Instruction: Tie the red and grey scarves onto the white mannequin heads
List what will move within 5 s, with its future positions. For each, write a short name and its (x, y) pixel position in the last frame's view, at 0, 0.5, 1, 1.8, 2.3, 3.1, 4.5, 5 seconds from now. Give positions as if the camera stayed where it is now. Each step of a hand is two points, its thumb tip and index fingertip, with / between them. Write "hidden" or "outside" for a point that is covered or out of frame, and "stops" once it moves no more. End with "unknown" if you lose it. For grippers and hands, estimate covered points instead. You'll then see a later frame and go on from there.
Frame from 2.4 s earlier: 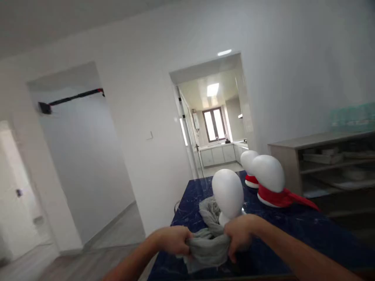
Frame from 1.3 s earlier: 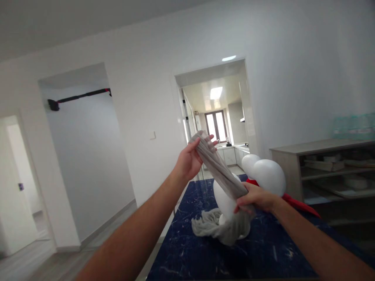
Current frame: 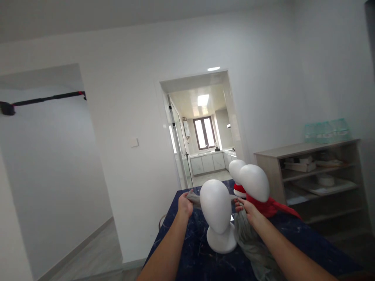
grey scarf: (245, 230) (249, 251) (248, 251) (265, 254) (259, 253) (255, 256) (235, 243) (261, 259)
left hand: (190, 193)/(192, 188) (197, 235)/(200, 233) (229, 254)/(230, 236) (229, 249)/(225, 233) (226, 247)/(224, 231) (221, 263)/(223, 232) (225, 233)/(222, 224) (229, 233)/(225, 223)
right hand: (232, 196)/(236, 201) (239, 218)/(239, 222) (234, 219)/(234, 224) (233, 236)/(232, 237) (222, 243)/(222, 242) (225, 249)/(220, 242) (233, 228)/(236, 223) (225, 234)/(224, 237)

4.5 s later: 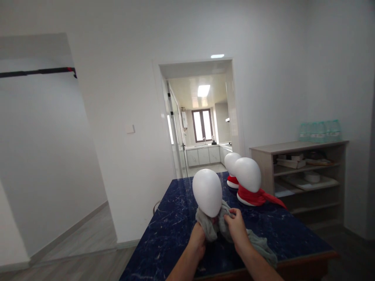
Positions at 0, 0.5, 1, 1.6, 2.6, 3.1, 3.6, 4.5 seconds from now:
grey scarf: (224, 227) (247, 241) (248, 242) (222, 228) (226, 233) (226, 232) (212, 226) (206, 234)
right hand: (224, 214)/(227, 210) (216, 219)/(215, 222) (215, 231)/(215, 219) (228, 221)/(225, 217) (229, 215)/(222, 210) (230, 216)/(222, 211) (231, 215)/(223, 210) (232, 214)/(226, 212)

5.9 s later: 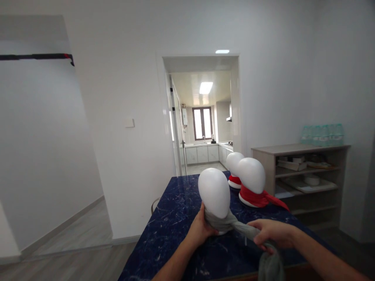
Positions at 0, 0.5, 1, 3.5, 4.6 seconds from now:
grey scarf: (243, 229) (243, 223) (261, 218) hidden (290, 228)
white mannequin head: hidden (214, 200) (219, 199) hidden (285, 204)
right hand: (258, 245)/(250, 239) (255, 219)/(248, 207) (219, 218)/(227, 202) unknown

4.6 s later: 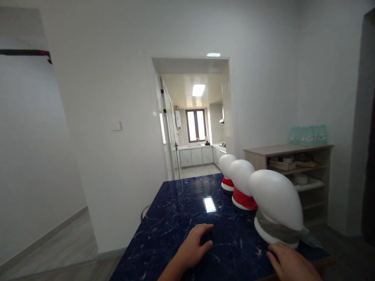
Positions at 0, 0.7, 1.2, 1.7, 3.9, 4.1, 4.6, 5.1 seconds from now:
grey scarf: (284, 233) (284, 233) (284, 233) (284, 233) (243, 225) (257, 227) (249, 224) (251, 224)
white mannequin head: (277, 206) (277, 206) (277, 206) (277, 206) (240, 197) (211, 185) (195, 187) (197, 187)
left hand: (210, 246)/(212, 227) (214, 234)/(216, 220) (214, 232)/(216, 221) unknown
right hand: (273, 254)/(269, 258) (199, 242)/(190, 230) (199, 241)/(190, 231) (199, 240)/(190, 234) (238, 203)/(261, 184) (208, 189)/(227, 174) (190, 190)/(208, 178) (206, 203)/(203, 198)

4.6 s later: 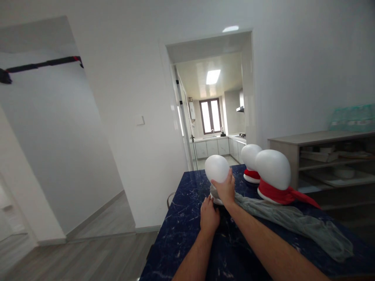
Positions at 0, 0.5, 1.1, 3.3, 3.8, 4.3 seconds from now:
grey scarf: (281, 217) (282, 217) (269, 215) (287, 233) (306, 232) (311, 252)
left hand: (215, 210)/(214, 197) (224, 212)/(219, 197) (224, 211)/(219, 199) (223, 198)/(213, 187) (222, 213)/(220, 205) (233, 235)/(231, 228)
right hand: (213, 179)/(231, 168) (230, 193)/(226, 188) (238, 211)/(238, 214) unknown

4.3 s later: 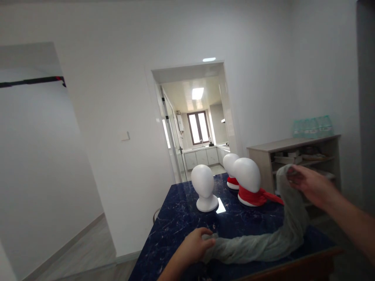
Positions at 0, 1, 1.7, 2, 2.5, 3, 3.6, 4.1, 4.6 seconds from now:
grey scarf: (272, 244) (225, 241) stops
white mannequin head: (203, 187) (203, 187) (183, 178) (168, 180) (170, 181) stops
white mannequin head: (247, 180) (247, 180) (247, 180) (247, 180) (247, 180) (247, 180) (250, 181) (211, 187) (206, 192)
red scarf: (257, 198) (257, 198) (257, 198) (257, 198) (257, 198) (257, 198) (255, 198) (216, 204) (217, 210)
left hand: (213, 241)/(213, 235) (210, 208)/(199, 199) (191, 189)/(181, 188) (176, 189)/(165, 188) (176, 192)/(169, 189) unknown
right hand: (283, 166)/(278, 172) (243, 199)/(243, 200) (237, 204)/(238, 203) (237, 205)/(238, 204) (237, 205)/(239, 204) (240, 201)/(241, 201) (261, 195)/(257, 190) (218, 191)/(219, 187) (217, 208)/(220, 209)

